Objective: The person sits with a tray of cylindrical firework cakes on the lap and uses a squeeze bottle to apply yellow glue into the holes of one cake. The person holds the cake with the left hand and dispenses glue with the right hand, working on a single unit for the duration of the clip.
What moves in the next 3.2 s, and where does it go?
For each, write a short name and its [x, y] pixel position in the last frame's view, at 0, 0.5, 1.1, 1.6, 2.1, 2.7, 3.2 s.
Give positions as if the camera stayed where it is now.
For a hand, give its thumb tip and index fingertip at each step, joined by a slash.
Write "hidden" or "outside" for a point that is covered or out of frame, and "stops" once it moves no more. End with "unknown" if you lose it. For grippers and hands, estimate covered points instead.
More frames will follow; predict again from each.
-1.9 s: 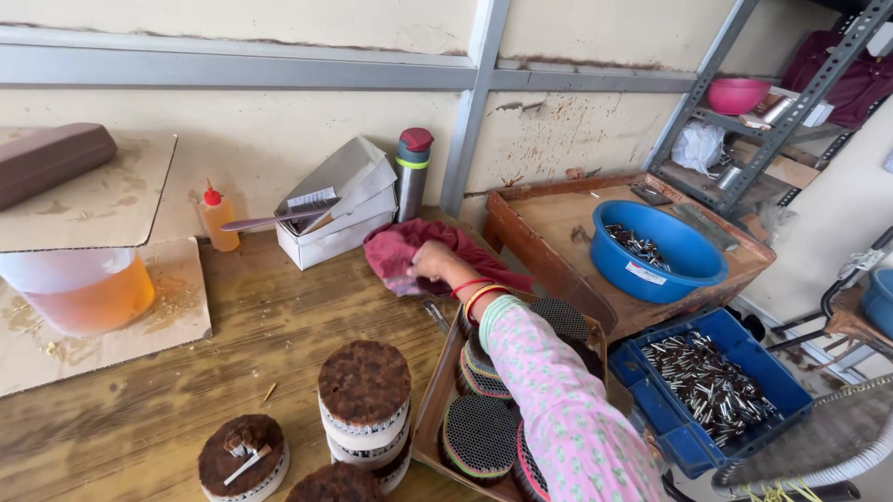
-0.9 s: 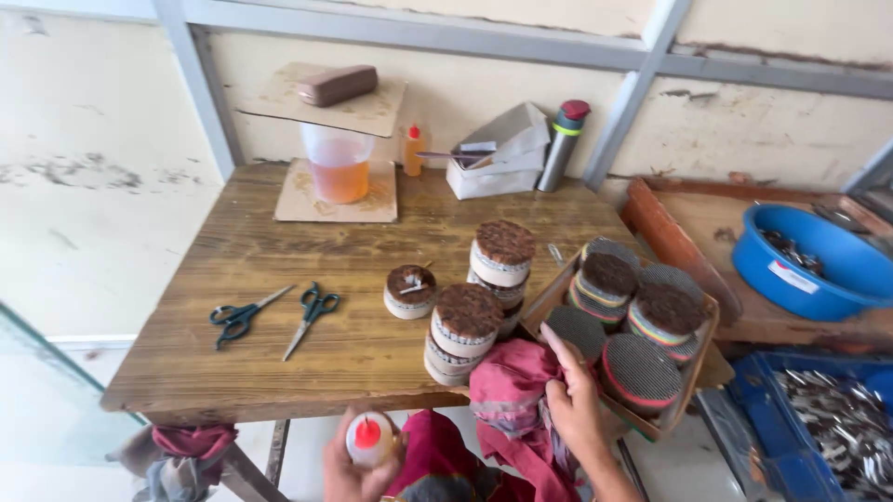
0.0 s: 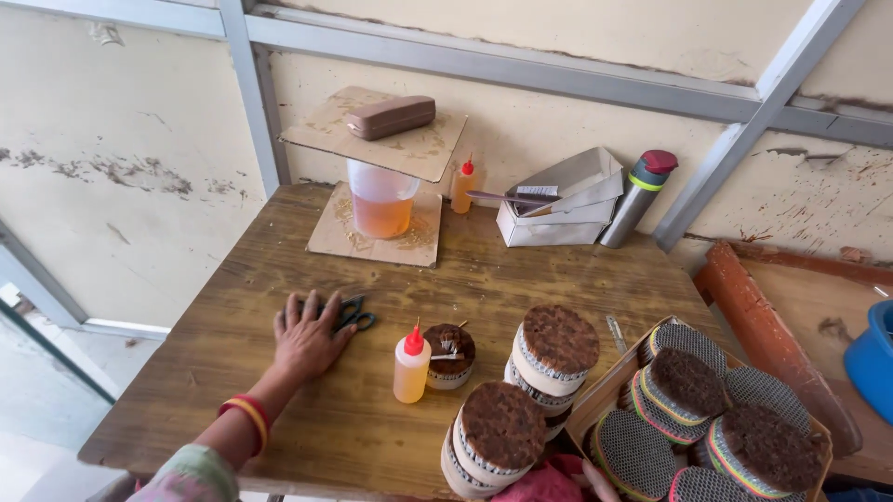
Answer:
pink-red cloth rag: hidden hidden outside outside outside outside [485, 485]
yellow glue squeeze bottle with red nozzle: [410, 368] [409, 376] [395, 306] stops
larger dark-handled scissors: [339, 307] [400, 300] stops
smaller green-handled scissors: [354, 321] [431, 306] stops
short paper-wrapped brown-topped bundle: [448, 356] [448, 356] [457, 364] [360, 375] [244, 344] stops
stack of paper-wrapped brown-topped bundles: [493, 439] [493, 439] [493, 439] [493, 439] [493, 439] [480, 429] [425, 405]
taller stack of paper-wrapped brown-topped bundles: [550, 364] [550, 364] [550, 364] [550, 364] [550, 364] [520, 346] [507, 351]
left hand: [356, 328]/[337, 291] [415, 402]/[405, 339] [450, 393]/[461, 334] [373, 387]/[371, 347] [346, 415]/[320, 339] [474, 490]/[461, 399] [419, 466]/[395, 387]

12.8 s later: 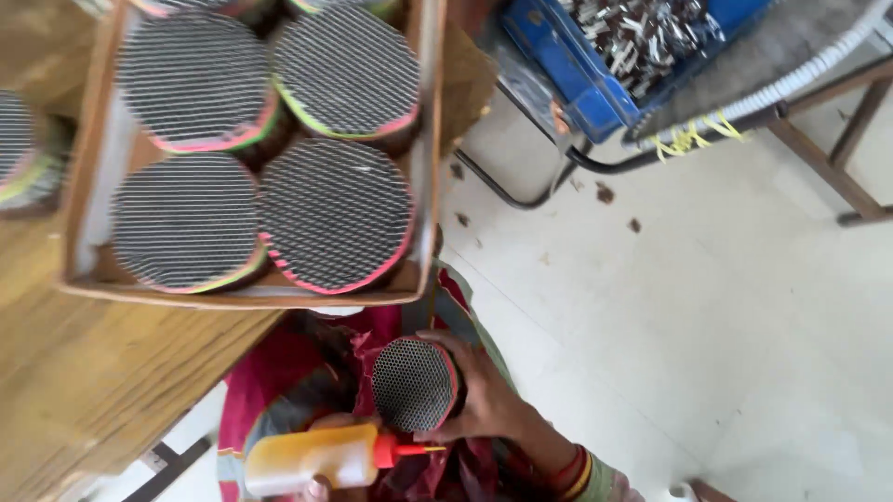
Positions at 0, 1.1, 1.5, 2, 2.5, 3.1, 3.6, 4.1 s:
yellow glue squeeze bottle with red nozzle: [321, 459] [365, 408] [374, 420] [404, 424] [423, 424] [429, 422] stops
small tube cake with red band: [416, 383] [425, 347] stops
left hand: outside/[320, 440] [403, 407]/[377, 371] [423, 406]/[391, 368] [446, 401]/[416, 366] [458, 398]/[435, 373] [462, 397]/[433, 361] [462, 401]/[434, 372] [465, 401]/[436, 369]
right hand: [415, 432]/[425, 326] [441, 382]/[416, 311] [441, 387]/[416, 302] [442, 379]/[415, 307] stops

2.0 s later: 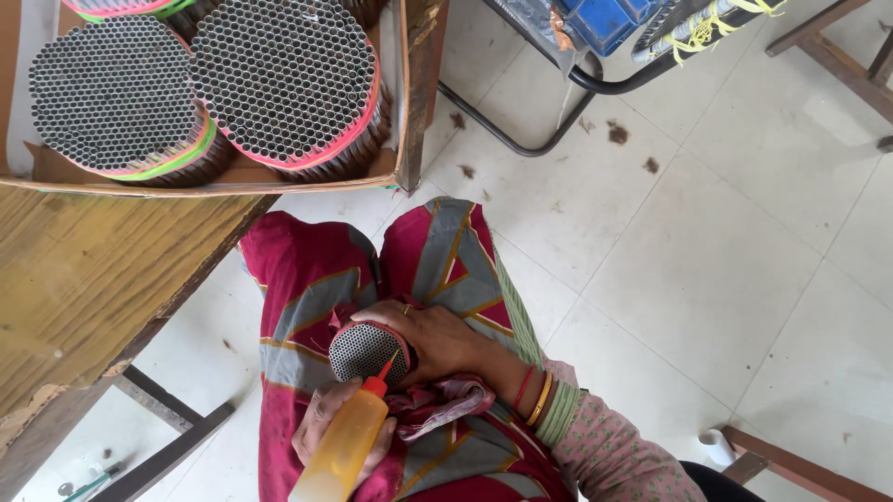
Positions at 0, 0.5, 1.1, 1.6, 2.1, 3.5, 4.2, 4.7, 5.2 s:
yellow glue squeeze bottle with red nozzle: [342, 446] [362, 446] [367, 446] [367, 449] [369, 450] [372, 455] [374, 457] stops
left hand: [393, 416]/[355, 382] [406, 412]/[377, 389] [409, 413]/[372, 378] [409, 417]/[375, 389] [410, 419]/[376, 387] [414, 425]/[383, 393] [415, 426]/[386, 401] [417, 427]/[386, 396] [417, 428]/[385, 393]

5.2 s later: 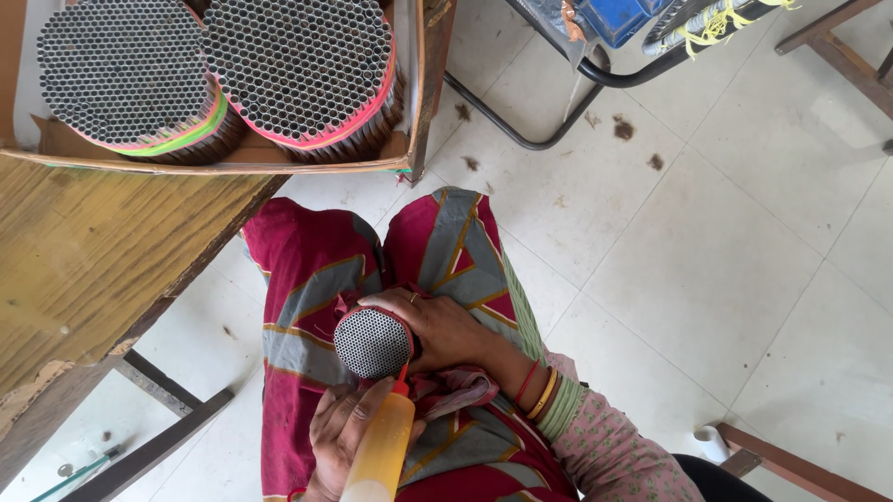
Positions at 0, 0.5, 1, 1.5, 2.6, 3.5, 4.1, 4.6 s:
left hand: [419, 416]/[389, 381] [410, 401]/[383, 380] [409, 398]/[388, 390] [410, 397]/[384, 373] [413, 403]/[384, 373] [414, 407]/[395, 395] [412, 410]/[390, 396] [414, 416]/[392, 400]

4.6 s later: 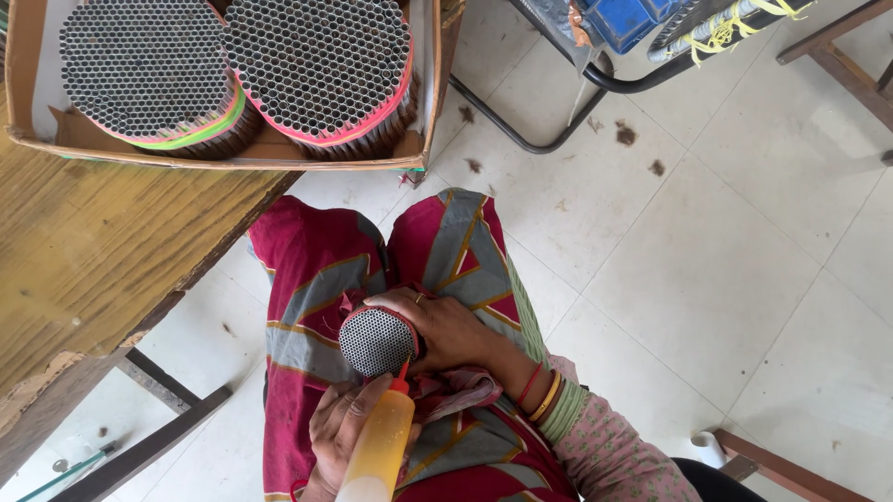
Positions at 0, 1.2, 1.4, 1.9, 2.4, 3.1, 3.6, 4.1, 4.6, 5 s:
yellow glue squeeze bottle with red nozzle: [380, 443] [381, 446] [380, 449] [366, 433] [373, 424] [377, 431] stops
left hand: [418, 418]/[397, 402] [421, 418]/[395, 397] [419, 425]/[395, 402] [408, 404]/[379, 375] [413, 390]/[390, 372] [416, 399]/[396, 386] [417, 401]/[397, 387] [415, 403]/[396, 385] [414, 404]/[385, 376] [414, 406]/[385, 377]

